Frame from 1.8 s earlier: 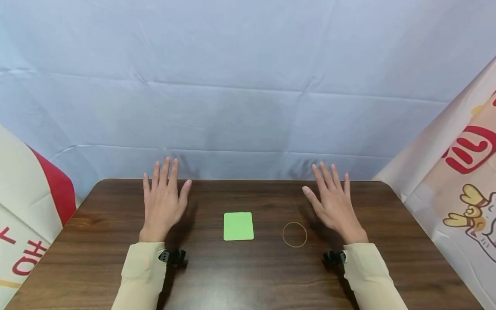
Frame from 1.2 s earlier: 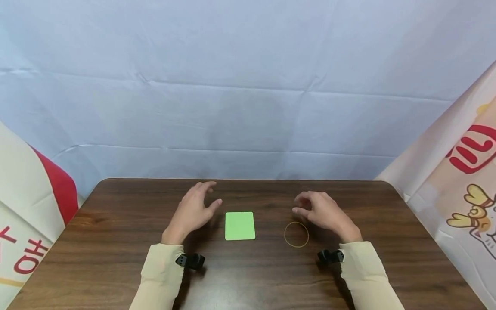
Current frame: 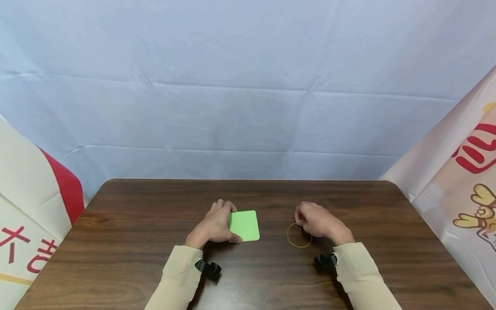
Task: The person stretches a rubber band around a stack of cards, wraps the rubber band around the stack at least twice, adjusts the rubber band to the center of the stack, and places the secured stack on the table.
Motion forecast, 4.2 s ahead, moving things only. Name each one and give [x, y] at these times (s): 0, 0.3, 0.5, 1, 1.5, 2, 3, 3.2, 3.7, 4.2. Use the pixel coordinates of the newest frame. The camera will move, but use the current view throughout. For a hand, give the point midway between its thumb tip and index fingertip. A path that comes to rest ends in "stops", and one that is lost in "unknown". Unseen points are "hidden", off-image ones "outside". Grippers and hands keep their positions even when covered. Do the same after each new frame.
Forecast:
stack of green square cards: [244, 226] [245, 220] [244, 214] [244, 209] [244, 211] [245, 210] [244, 210] [243, 210] [237, 200] [236, 190]
yellow rubber band: [299, 235] [300, 234] [300, 233] [298, 234] [298, 234] [299, 234] [297, 230] [293, 219] [294, 191] [304, 176]
left hand: [245, 225] [245, 218] [242, 210] [242, 206] [239, 208] [241, 210] [244, 210] [244, 210] [236, 200] [234, 191]
right hand: [305, 221] [302, 219] [302, 219] [299, 221] [297, 223] [297, 225] [298, 221] [299, 215] [305, 184] [311, 166]

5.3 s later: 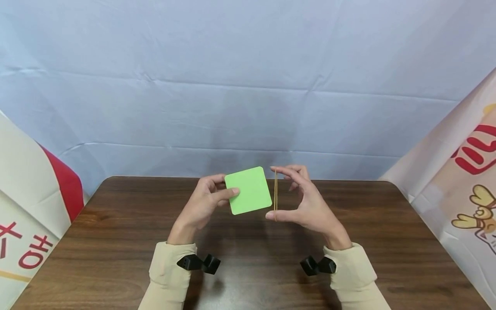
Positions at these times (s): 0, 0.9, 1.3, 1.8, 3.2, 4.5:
stack of green square cards: [248, 190] [256, 202] [244, 181] [230, 171] [237, 178] [265, 217]
yellow rubber band: [276, 192] [266, 206] [256, 198] [247, 190] [254, 192] [269, 214]
left hand: [246, 188] [255, 199] [241, 180] [228, 173] [234, 179] [258, 216]
right hand: [275, 192] [266, 205] [261, 216] [264, 224] [281, 198] [272, 201]

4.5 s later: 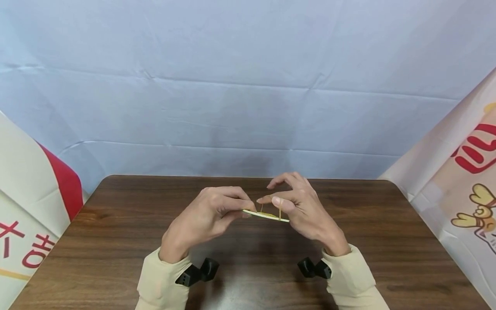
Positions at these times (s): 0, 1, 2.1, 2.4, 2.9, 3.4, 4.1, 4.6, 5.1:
stack of green square cards: [266, 216] [258, 199] [259, 201] [260, 202] [261, 203] [264, 206] stops
yellow rubber band: [270, 213] [266, 199] [268, 202] [269, 203] [268, 204] [268, 208] [268, 205] [269, 210] [267, 206]
left hand: [259, 215] [254, 200] [251, 194] [252, 195] [255, 197] [257, 197] [257, 197] [262, 200] [260, 197]
right hand: [273, 200] [284, 188] [279, 190] [278, 191] [276, 194] [272, 197] [273, 193] [268, 198] [271, 193]

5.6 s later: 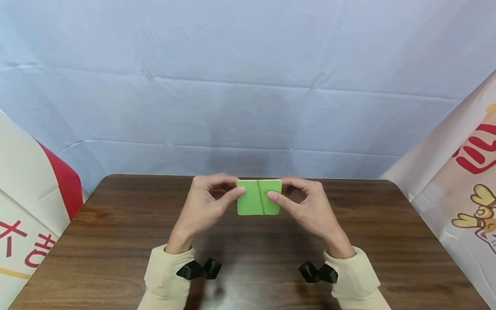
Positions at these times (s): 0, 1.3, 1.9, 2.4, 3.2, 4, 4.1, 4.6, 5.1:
stack of green square cards: [259, 197] [261, 177] [261, 177] [264, 178] [265, 178] [259, 179] [259, 181] [262, 188] [256, 193]
yellow rubber band: [261, 197] [263, 177] [262, 176] [263, 178] [264, 178] [258, 179] [259, 181] [261, 188] [256, 193]
left hand: [250, 189] [254, 195] [253, 192] [255, 194] [256, 194] [252, 196] [251, 198] [253, 203] [249, 195]
right hand: [276, 193] [274, 196] [269, 195] [267, 199] [265, 200] [273, 192] [276, 187] [277, 190] [271, 196]

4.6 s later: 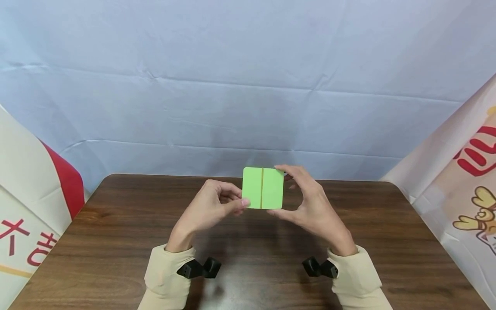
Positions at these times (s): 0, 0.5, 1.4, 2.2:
stack of green square cards: [263, 189] [257, 194] [247, 217] [245, 208]
yellow rubber band: [262, 189] [257, 194] [247, 217] [244, 208]
left hand: [254, 204] [250, 196] [245, 218] [242, 208]
right hand: [278, 191] [272, 196] [260, 218] [256, 208]

